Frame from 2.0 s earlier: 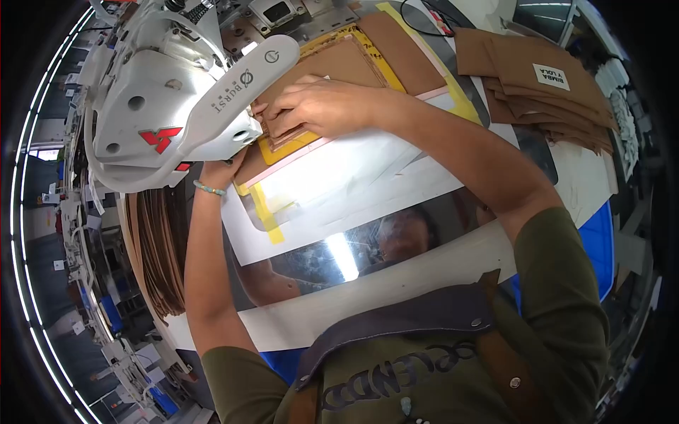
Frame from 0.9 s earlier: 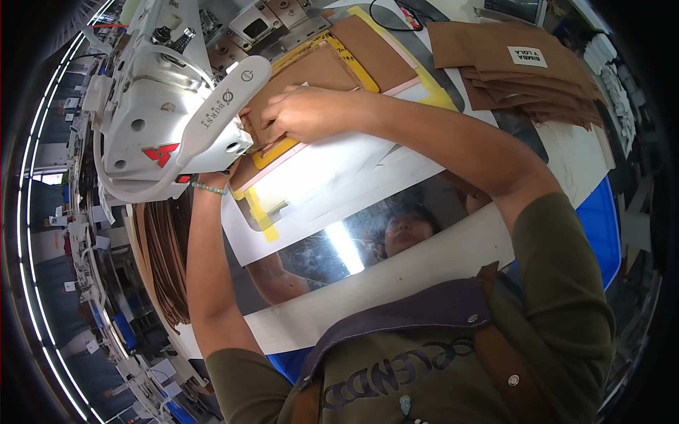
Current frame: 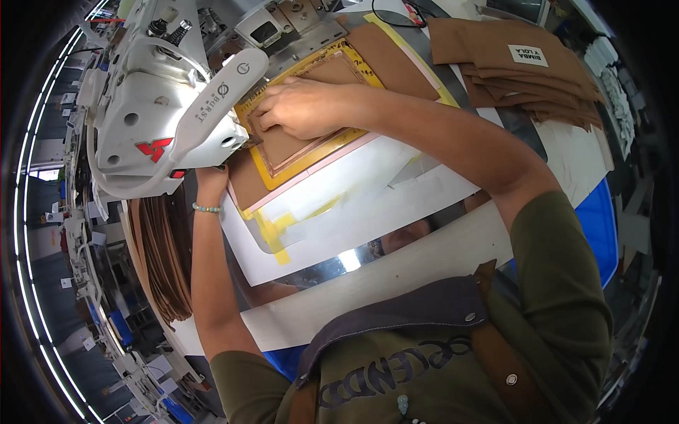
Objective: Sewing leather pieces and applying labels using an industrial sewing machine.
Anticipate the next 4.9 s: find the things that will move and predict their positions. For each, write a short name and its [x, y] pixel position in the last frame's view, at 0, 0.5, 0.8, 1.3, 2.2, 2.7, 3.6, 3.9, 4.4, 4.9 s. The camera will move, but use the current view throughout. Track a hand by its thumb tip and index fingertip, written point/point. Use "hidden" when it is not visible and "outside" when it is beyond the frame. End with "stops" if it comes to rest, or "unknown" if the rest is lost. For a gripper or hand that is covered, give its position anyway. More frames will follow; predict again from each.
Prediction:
brown leather panel with white label: [316, 106] [321, 125] [318, 132] stops
left hand: [222, 155]/[222, 141] [225, 186]/[230, 177] [251, 179]/[257, 168] [254, 176]/[262, 163] [249, 167]/[257, 152] [254, 173]/[261, 158] outside/[329, 421] outside outside/[314, 419] outside
right hand: [284, 125]/[267, 130] [299, 142]/[278, 148] [341, 179]/[317, 178] [473, 295]/[462, 282] [447, 267]/[429, 250] [444, 269]/[420, 256] [436, 274]/[437, 252] [431, 272]/[432, 247] [431, 270]/[433, 249] [463, 291]/[457, 274]

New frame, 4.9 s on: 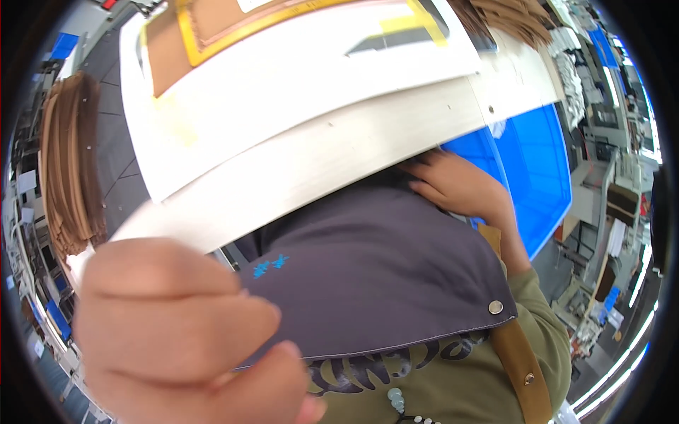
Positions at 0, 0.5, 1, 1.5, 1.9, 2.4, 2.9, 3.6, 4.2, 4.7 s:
brown leather panel with white label: [223, 15] [223, 15] outside outside outside outside outside outside outside outside
left hand: [310, 379]/[323, 344] [216, 68]/[236, 25] [245, 42]/[247, 9] [263, 29]/outside [265, 15]/outside [281, 11]/outside [306, 8]/outside [309, 6]/outside [256, 30]/[245, 3] [254, 29]/[244, 2]
right hand: [413, 185]/[402, 168] outside outside outside outside outside outside outside outside outside

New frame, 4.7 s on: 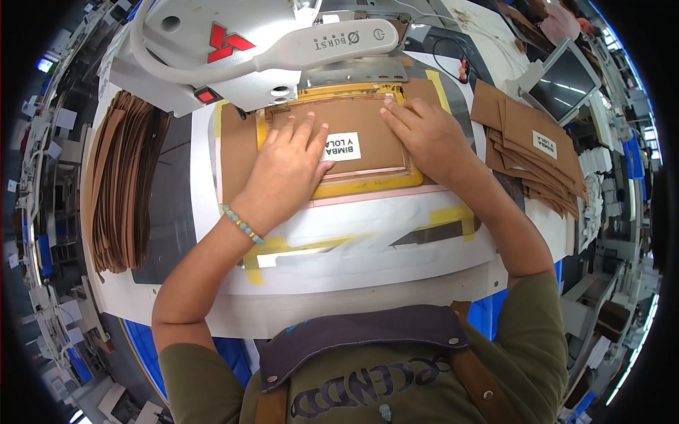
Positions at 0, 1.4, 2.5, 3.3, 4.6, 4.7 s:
brown leather panel with white label: [335, 136] [296, 138] [290, 131] [284, 117] [253, 103] [253, 103]
left hand: [326, 161]/[324, 126] [355, 139]/[360, 112] [330, 196]/[349, 162] [316, 175]/[334, 142] [166, 135]/[166, 114] [162, 137]/[160, 115]
right hand: [403, 133]/[387, 111] [387, 136]/[375, 116] [380, 146]/[354, 127] [426, 110]/[413, 95] [420, 164]/[402, 150] [426, 167]/[413, 153]

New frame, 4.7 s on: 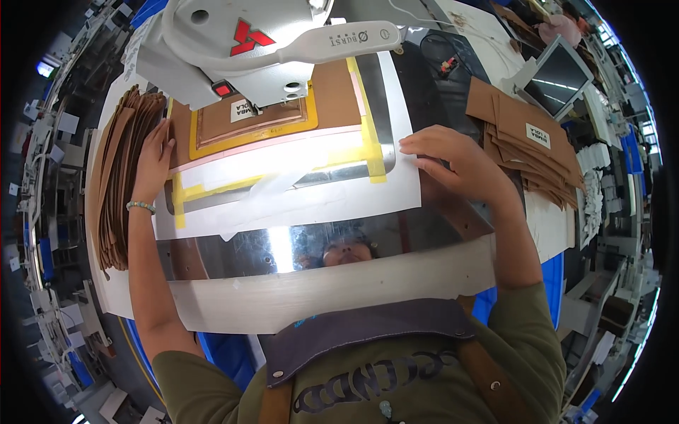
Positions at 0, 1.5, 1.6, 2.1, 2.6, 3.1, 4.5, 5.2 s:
brown leather panel with white label: [257, 110] [292, 103] [245, 115] [160, 322] [186, 364] [186, 364] hidden hidden
bunch of translucent white strips: [274, 191] [274, 191] [274, 191] [274, 191] [274, 191] [274, 191] [274, 191] [338, 179]
left hand: [169, 140]/[168, 120] [194, 116]/[194, 103] [151, 138]/[154, 118] [158, 392]/[143, 385] unknown
right hand: [419, 162]/[406, 151] [440, 121]/[436, 113] [441, 119]/[437, 112] [448, 103]/[443, 96] [444, 108]/[438, 100] [442, 111]/[436, 106] [388, 162]/[377, 144] [361, 172]/[354, 156]

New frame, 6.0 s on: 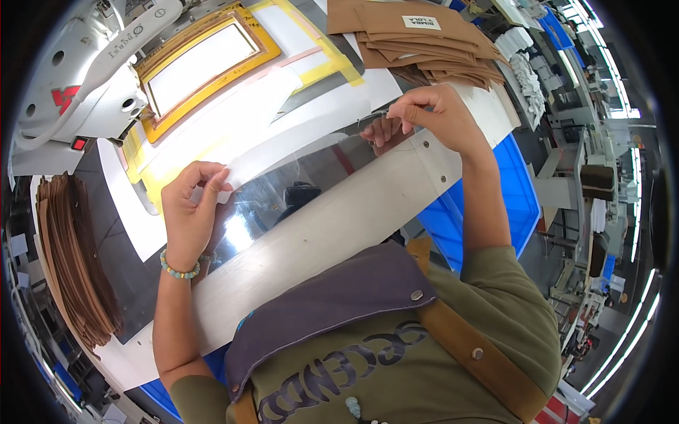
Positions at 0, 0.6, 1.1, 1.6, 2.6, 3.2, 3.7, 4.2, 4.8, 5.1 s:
bunch of translucent white strips: [292, 140] [273, 130] [265, 135] [257, 126] [226, 153] [215, 147] [227, 163] [228, 139] stops
translucent white strip: [318, 129] [298, 139] [291, 141] [495, 53] hidden hidden hidden hidden hidden hidden
translucent white strip: hidden hidden hidden hidden hidden [223, 128] [236, 140] [248, 87] [180, 104] [174, 107]
left hand: [220, 172]/[223, 173] [225, 175]/[227, 177] [227, 179]/[229, 177] [222, 182]/[223, 178] [224, 169]/[207, 153] [219, 162]/[198, 126] [212, 161]/[205, 139] [175, 176]/[167, 155] [185, 169]/[160, 141] [182, 165]/[160, 140]
right hand: [395, 113]/[393, 119] [529, 79]/[540, 69] [335, 121]/[339, 109] [540, 66]/[534, 58] [248, 129]/[246, 117] [240, 119]/[240, 114] [260, 124]/[264, 115] [222, 78]/[223, 82] [187, 100]/[184, 101] [181, 109]/[177, 106]

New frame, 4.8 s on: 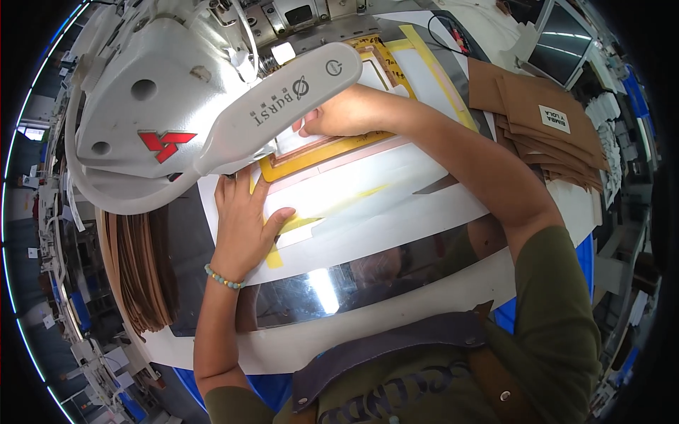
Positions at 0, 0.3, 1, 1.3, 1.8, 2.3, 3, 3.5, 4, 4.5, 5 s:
translucent white strip: [297, 132] [291, 135] [390, 108] [388, 108] [379, 105] [288, 145] hidden hidden hidden hidden hidden
plain brown leather panel: hidden hidden hidden hidden hidden hidden [117, 233] [115, 225] [111, 211] [112, 195] [111, 207]
right hand: [307, 131]/[301, 130] [300, 140]/[294, 134] [393, 105]/[392, 108] [394, 109]/[391, 109] [395, 98]/[390, 105] [289, 128]/[287, 136] [442, 72]/[430, 77] [439, 75]/[428, 82] [433, 81]/[422, 87] [428, 89]/[418, 94] [423, 94]/[413, 99]

